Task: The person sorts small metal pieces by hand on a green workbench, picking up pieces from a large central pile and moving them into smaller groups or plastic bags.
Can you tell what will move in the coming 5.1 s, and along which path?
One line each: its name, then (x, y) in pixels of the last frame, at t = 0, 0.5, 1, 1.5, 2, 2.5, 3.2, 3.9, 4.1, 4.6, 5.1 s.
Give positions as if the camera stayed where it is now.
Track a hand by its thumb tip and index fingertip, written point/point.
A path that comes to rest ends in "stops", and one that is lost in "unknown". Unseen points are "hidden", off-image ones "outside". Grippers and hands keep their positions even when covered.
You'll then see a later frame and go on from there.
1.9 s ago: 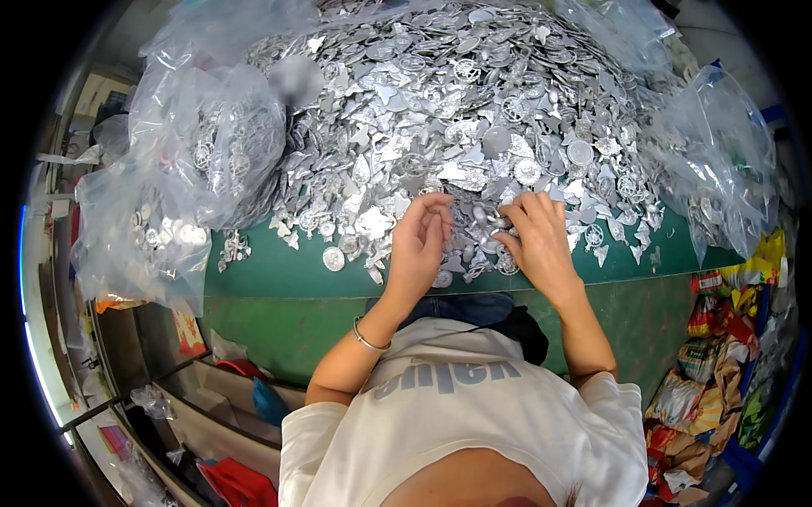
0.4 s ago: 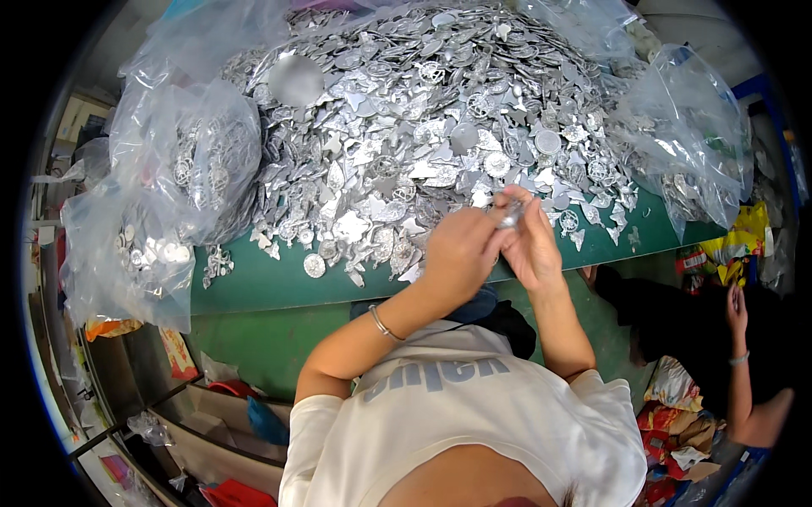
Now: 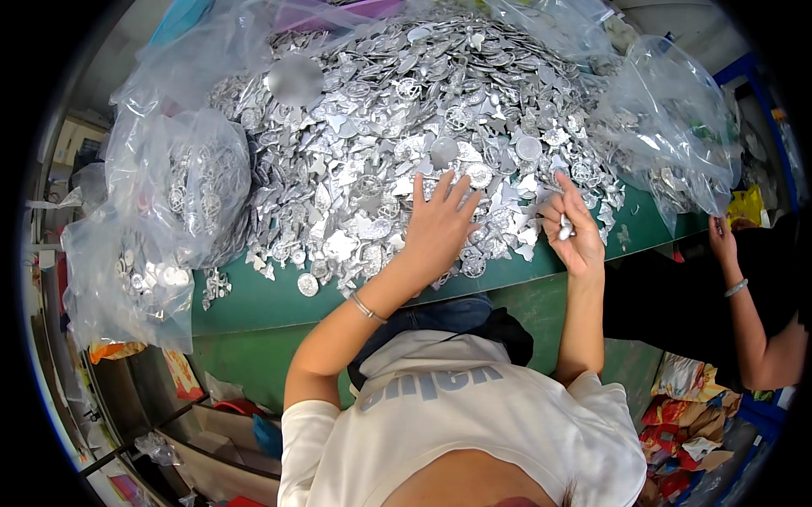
first handful of small silver metal pieces: (563, 224) (582, 220) hidden hidden hidden (609, 198) (725, 134) (750, 160) (673, 192) hidden hidden
left hand: (473, 225)/(475, 195) (437, 249)/(455, 235) (444, 246)/(454, 230) (433, 245)/(440, 231) (451, 201)/(448, 192) (443, 204)/(447, 199) (436, 209)/(437, 206) (442, 211)/(441, 211) (444, 213)/(442, 211) (431, 248)/(442, 234) (426, 241)/(428, 222)
right hand: (570, 194)/(554, 175) (563, 211)/(560, 207) (508, 221)/(510, 198) (499, 201)/(492, 190) (488, 181)/(493, 170) (594, 184)/(593, 178) (739, 127)/(731, 120) (756, 131)/(747, 118) (667, 150)/(652, 143) (461, 200)/(465, 194) (494, 192)/(499, 188)

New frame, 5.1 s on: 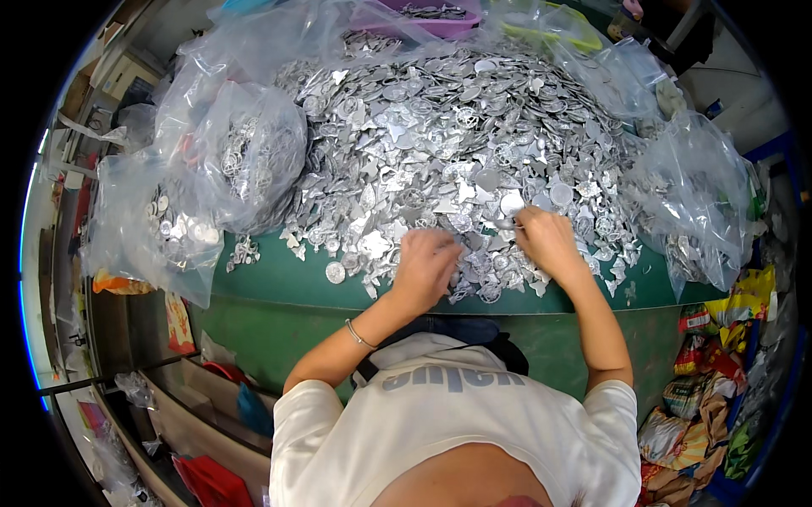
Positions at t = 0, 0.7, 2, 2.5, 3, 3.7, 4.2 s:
first handful of small silver metal pieces: hidden (577, 240) (514, 258) (506, 266) (552, 254) (624, 233) (634, 233)
left hand: (452, 258)/(459, 241) (427, 245)/(445, 236) (473, 237)/(491, 236) (516, 243)/(521, 249) (568, 233)/(569, 239) (624, 237)/(628, 229) (628, 238)/(630, 231)
right hand: (523, 227)/(528, 225) (588, 215)/(578, 221) (521, 221)/(510, 233) (609, 252)/(612, 241) (589, 244)/(597, 240) (611, 257)/(622, 257) (648, 266)/(646, 262)

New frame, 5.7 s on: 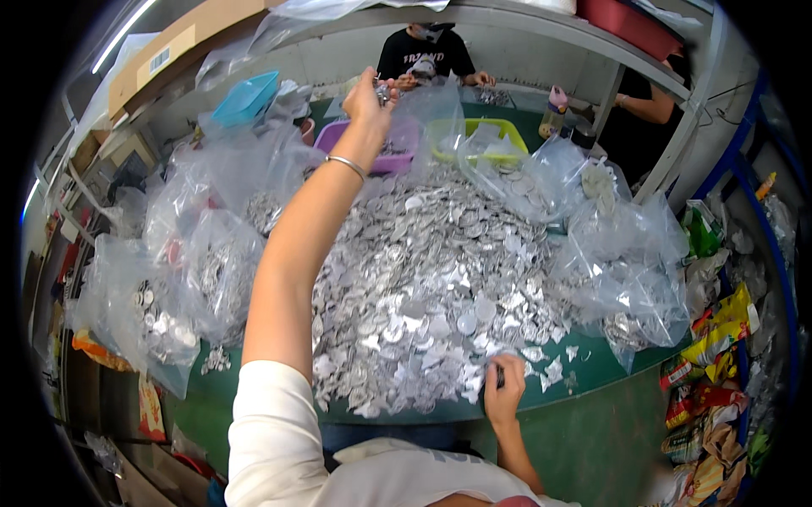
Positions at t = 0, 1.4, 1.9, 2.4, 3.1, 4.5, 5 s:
round embossed silver medallion: (439, 326) hidden (438, 315) (425, 338) hidden hidden hidden
round silver metal disc: (485, 309) hidden (503, 313) (486, 342) (487, 343) (487, 343) hidden
smooth silver metal disc: hidden hidden hidden (488, 309) (510, 323) hidden hidden
left hand: (374, 73)/(378, 78) (439, 333)/(444, 319) (432, 308)/(440, 309) (431, 318)/(438, 318) (432, 291)/(429, 270) (419, 305)/(431, 293) (501, 279)/(506, 272)
right hand: (495, 365)/(496, 360) (478, 327)/(483, 318) (498, 313)/(496, 306) (490, 330)/(496, 321) (512, 318)/(509, 307) (496, 295)/(508, 296) (546, 309)/(548, 310)

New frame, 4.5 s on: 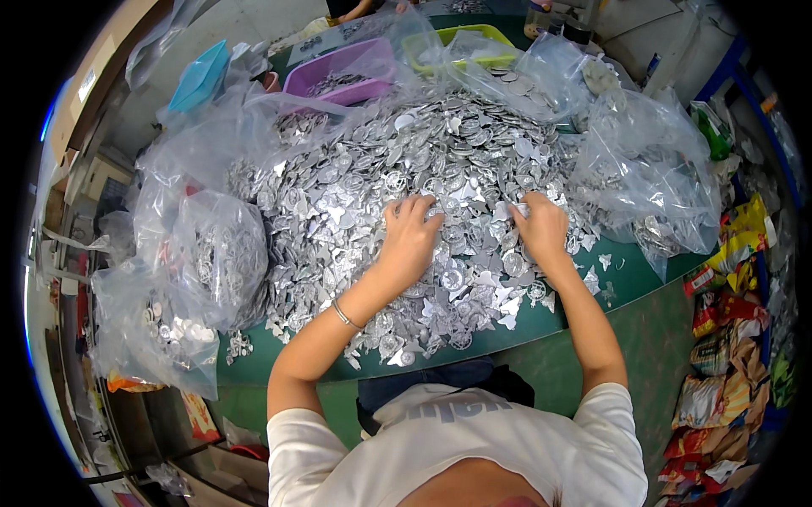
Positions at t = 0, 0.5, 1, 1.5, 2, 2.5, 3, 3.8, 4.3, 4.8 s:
second handful of small silver metal pieces: hidden (584, 222) (582, 233) (580, 244) (578, 256) (533, 289) (564, 272) (601, 250) hidden hidden
left hand: (431, 232)/(442, 217) (515, 189)/(519, 180) (524, 177)/(523, 166) (513, 207)/(519, 198) (511, 238)/(524, 232) (530, 251)/(540, 228) (496, 242)/(508, 229) (556, 230)/(566, 207) (526, 256)/(542, 244) (545, 297)/(553, 284)
right hand: (513, 207)/(526, 206) (570, 215)/(571, 217) (592, 227)/(597, 231) (569, 224)/(564, 215) (575, 242)/(567, 243) (538, 256)/(526, 254) (569, 250)/(568, 239) (590, 247)/(593, 240) (575, 267)/(580, 252) (564, 279)/(572, 268)

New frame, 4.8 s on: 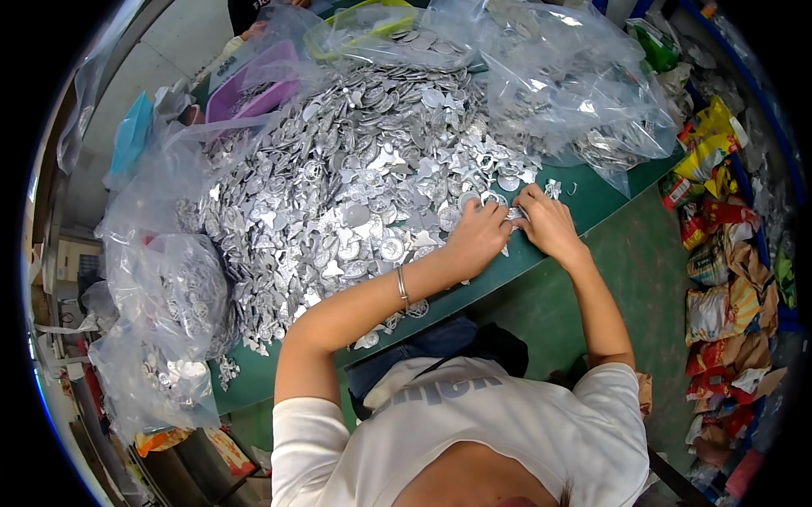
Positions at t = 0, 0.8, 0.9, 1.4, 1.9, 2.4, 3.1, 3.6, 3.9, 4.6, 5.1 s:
second handful of small silver metal pieces: hidden (542, 211) (539, 213) (531, 223) (524, 231) (524, 233) (511, 236) (454, 229) (451, 226) (389, 243) (370, 264)
left hand: (501, 242)/(505, 227) (410, 164)/(415, 154) (396, 147)/(405, 145) (446, 167)/(446, 155) (376, 170)/(365, 164) (341, 146)/(344, 151) (379, 173)/(367, 173) (445, 225)/(435, 222) (401, 217)/(401, 218) (374, 224)/(366, 213) (344, 248)/(360, 228)
right hand: (517, 219)/(521, 206) (535, 180)/(528, 176) (530, 180)/(524, 177) (522, 192)/(519, 195) (515, 201)/(512, 206) (513, 200)/(509, 204) (501, 207)/(496, 206) (463, 204)/(448, 198) (451, 198)/(445, 186) (393, 192)/(377, 177) (381, 205)/(375, 196)

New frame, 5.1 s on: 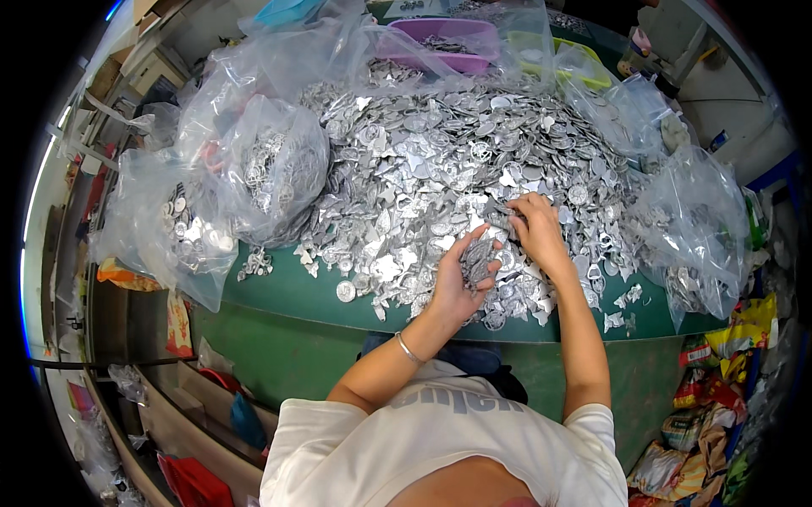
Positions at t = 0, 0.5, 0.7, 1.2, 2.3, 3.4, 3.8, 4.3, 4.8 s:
second handful of small silver metal pieces: (477, 260) (499, 255) (507, 243) (489, 261) (557, 260) (630, 308) hidden hidden hidden
left hand: (465, 232)/(486, 225) (477, 232)/(491, 224) (503, 238)/(505, 223) (486, 240)/(498, 230) (567, 269)/(562, 228) (516, 267)/(524, 240) (509, 287)/(524, 273) (505, 287)/(517, 280) (495, 288)/(506, 285)
right hand: (510, 219)/(510, 208) (519, 236)/(512, 226) (512, 253)/(514, 232) (510, 217)/(517, 210) (567, 265)/(558, 241) (641, 296)/(649, 284) (717, 271)/(730, 265) (704, 263)/(710, 263) (719, 269)/(720, 274)

